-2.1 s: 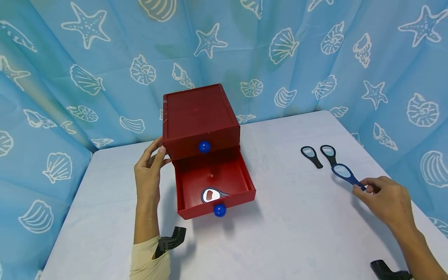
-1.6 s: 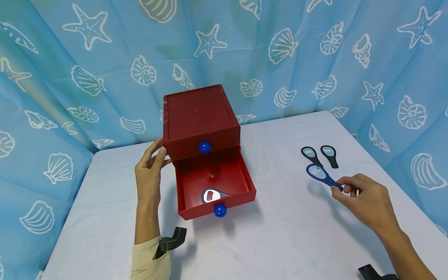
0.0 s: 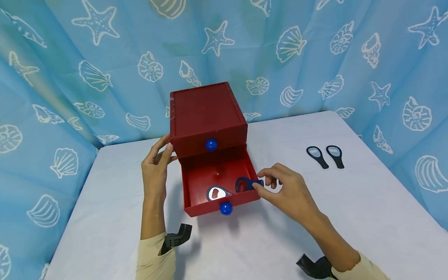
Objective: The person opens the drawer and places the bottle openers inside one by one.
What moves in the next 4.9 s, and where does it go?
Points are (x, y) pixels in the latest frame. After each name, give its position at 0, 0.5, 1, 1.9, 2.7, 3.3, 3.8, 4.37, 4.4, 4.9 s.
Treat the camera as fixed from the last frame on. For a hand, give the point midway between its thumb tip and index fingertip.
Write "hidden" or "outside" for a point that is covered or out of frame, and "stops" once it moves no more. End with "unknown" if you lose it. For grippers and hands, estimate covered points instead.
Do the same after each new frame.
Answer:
blue bottle opener: (248, 184) (233, 184) (233, 184) (231, 177) (229, 173) (228, 173) (228, 169) (227, 167) stops
red drawer with blue knob: (221, 186) (221, 186) (221, 186) (220, 179) (218, 176) (217, 175) (218, 173) stops
right hand: (259, 182) (263, 194) (240, 214) (229, 203) (227, 198) (225, 198) (226, 194) (226, 191) stops

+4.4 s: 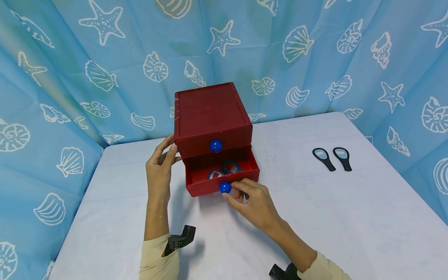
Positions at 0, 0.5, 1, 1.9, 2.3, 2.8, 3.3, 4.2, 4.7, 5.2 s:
red drawer with blue knob: (222, 173) (221, 171) (221, 171) (220, 168) (220, 167) (219, 166) (219, 164) stops
right hand: (231, 192) (230, 191) (229, 189) (228, 185) (228, 184) (228, 182) (227, 180) (226, 175) (226, 172) (226, 170)

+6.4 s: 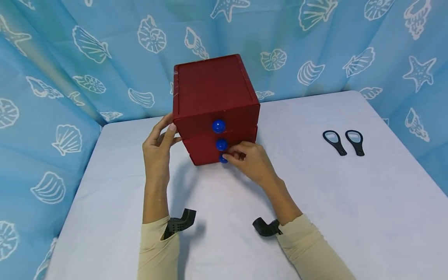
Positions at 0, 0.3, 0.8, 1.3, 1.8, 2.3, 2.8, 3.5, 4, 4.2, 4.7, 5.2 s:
red drawer with blue knob: (221, 157) (221, 157) (222, 157) (224, 158) (226, 160) (227, 165) (228, 168) (229, 171) (229, 176) (230, 177) (231, 180) (232, 183)
right hand: (230, 156) (231, 162) (230, 163) (230, 167) (232, 172) (233, 178) (234, 185) (237, 192) (238, 199) (238, 201) (240, 207) (242, 212)

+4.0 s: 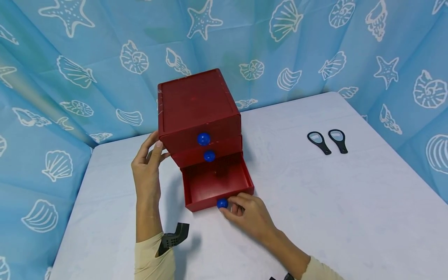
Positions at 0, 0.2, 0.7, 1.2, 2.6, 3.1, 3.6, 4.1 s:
red drawer with blue knob: (217, 184) (218, 185) (219, 187) (220, 191) stops
right hand: (227, 206) (228, 207) (230, 213) (232, 217) (270, 199) (317, 153) (327, 152) (328, 153)

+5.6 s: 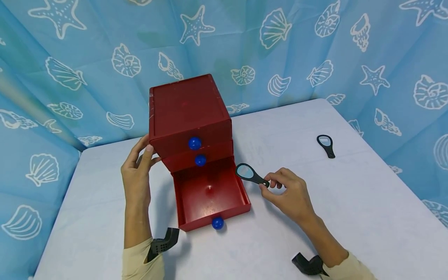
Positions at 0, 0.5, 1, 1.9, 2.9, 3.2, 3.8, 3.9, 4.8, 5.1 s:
black bottle opener: (251, 175) (235, 186) (226, 204) stops
right hand: (266, 183) (250, 193) (246, 193) (270, 178) (293, 166) (302, 161) (319, 155) (320, 155) (333, 152) (332, 155)

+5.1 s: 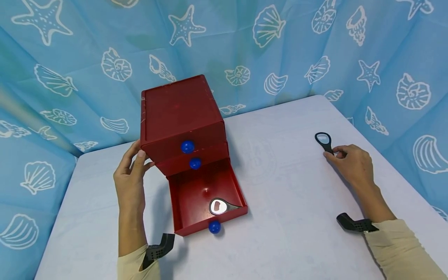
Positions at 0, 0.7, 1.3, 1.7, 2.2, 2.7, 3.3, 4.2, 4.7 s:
black bottle opener: (325, 143) (324, 144) (294, 151) (276, 159) (256, 169) (238, 184) (229, 189) (222, 201) (221, 197)
right hand: (329, 154) (332, 154) (307, 160) (290, 168) (272, 178) (254, 191) (245, 197) (223, 230) (221, 224)

